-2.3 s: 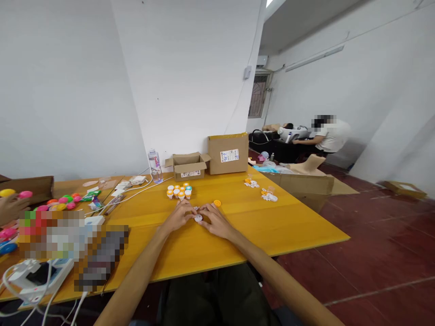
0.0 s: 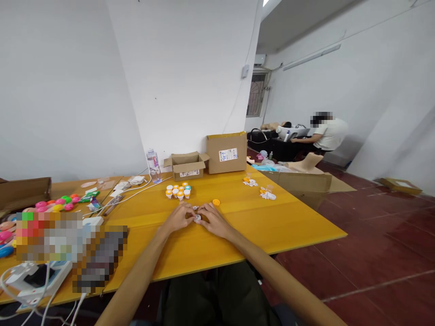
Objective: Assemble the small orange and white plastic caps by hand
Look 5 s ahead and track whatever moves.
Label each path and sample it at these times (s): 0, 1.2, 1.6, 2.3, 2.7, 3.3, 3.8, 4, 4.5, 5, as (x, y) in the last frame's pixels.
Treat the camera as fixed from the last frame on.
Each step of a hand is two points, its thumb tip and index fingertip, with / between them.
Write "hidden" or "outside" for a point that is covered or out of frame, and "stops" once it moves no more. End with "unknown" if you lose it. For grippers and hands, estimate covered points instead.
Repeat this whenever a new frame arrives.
right hand: (195, 222)/(194, 219) (195, 221)/(195, 219) (196, 221)/(196, 220) (196, 221)/(196, 219) (199, 217)/(196, 216) (211, 207)/(206, 210) (214, 208)/(211, 212) (214, 209)/(208, 212) (215, 210)/(208, 211) (208, 211)/(203, 216)

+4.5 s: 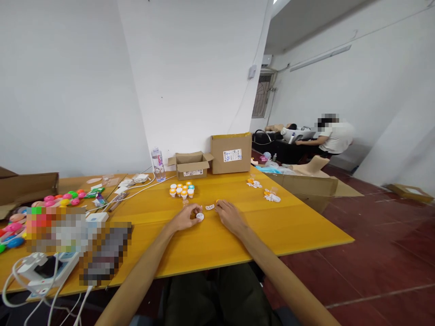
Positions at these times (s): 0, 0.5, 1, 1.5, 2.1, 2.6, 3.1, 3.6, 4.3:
right hand: (218, 210)/(211, 211) (212, 211)/(206, 215) (205, 213)/(201, 218) (204, 214)/(200, 219) (206, 216)/(200, 218) (204, 214)/(201, 217) (203, 215)/(201, 218) (203, 216)/(201, 218) (209, 208)/(204, 207)

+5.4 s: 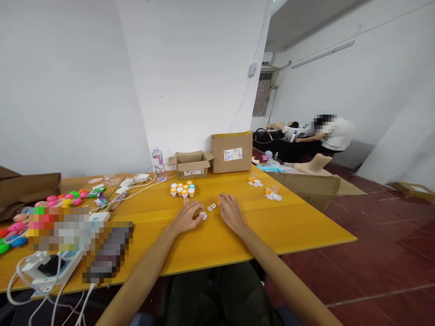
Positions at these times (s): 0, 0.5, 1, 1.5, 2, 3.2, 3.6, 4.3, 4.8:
orange round plastic cap: (219, 199) (219, 203) (211, 204) (204, 211) (204, 212) stops
left hand: (202, 214)/(204, 213) (203, 215)/(203, 220) (204, 220)/(204, 214) (205, 221)/(203, 210) (207, 222)/(204, 211) (207, 221)/(204, 214) stops
right hand: (221, 203)/(213, 201) (219, 204)/(216, 206) (213, 201)/(213, 205) (205, 210)/(206, 216) (203, 210)/(205, 217) (203, 214)/(199, 218) (202, 214)/(200, 218) (205, 210)/(202, 214) (211, 208)/(206, 211)

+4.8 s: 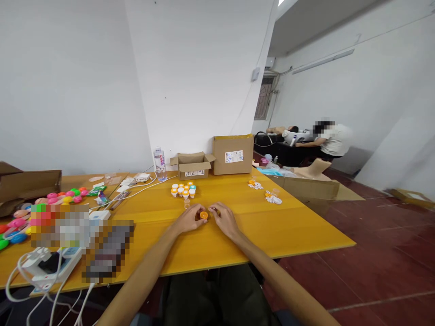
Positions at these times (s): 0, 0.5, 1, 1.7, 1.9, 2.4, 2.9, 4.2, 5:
small white plastic gear: hidden (211, 209) (210, 209) (204, 205) stops
left hand: (205, 221)/(205, 215) (195, 210)/(203, 205) (198, 210)/(202, 213) (200, 202)/(202, 204) (201, 204)/(202, 203) (203, 207)/(206, 202) (202, 207)/(203, 205) stops
right hand: (212, 209)/(207, 212) (215, 210)/(206, 206) (211, 208)/(208, 212) (203, 205)/(200, 202) (203, 205)/(201, 204) (202, 205)/(202, 206) stops

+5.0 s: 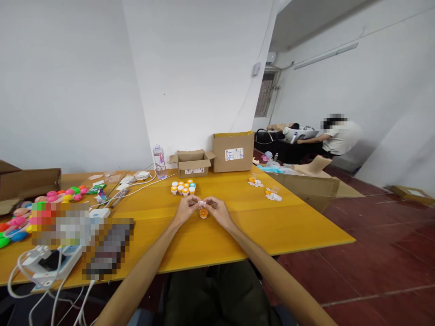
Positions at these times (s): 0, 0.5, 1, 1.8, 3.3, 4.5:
small white plastic insert: hidden hidden (214, 205) (210, 203) (204, 203) (204, 204)
right hand: (202, 204)/(202, 205) (201, 205)/(201, 205) (215, 202)/(209, 199) (208, 202)/(207, 205) (202, 202)/(200, 202) (203, 203)/(204, 202)

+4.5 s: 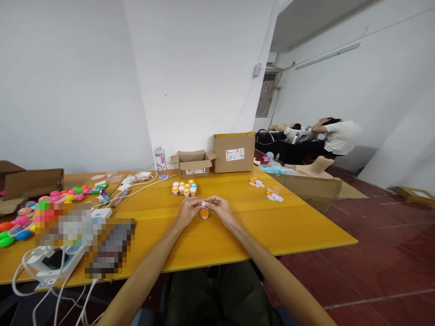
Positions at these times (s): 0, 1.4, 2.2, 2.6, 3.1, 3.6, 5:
left hand: (205, 205)/(207, 202) (207, 205)/(204, 203) (207, 204)/(204, 204) (208, 212)/(204, 203) (208, 219)/(205, 212) (208, 219)/(204, 214) (207, 219)/(204, 216)
right hand: (204, 204)/(205, 202) (204, 203)/(207, 203) (203, 204)/(204, 203) (206, 202)/(206, 203) (203, 209)/(202, 211) (202, 211)/(198, 211) (202, 210)/(198, 213)

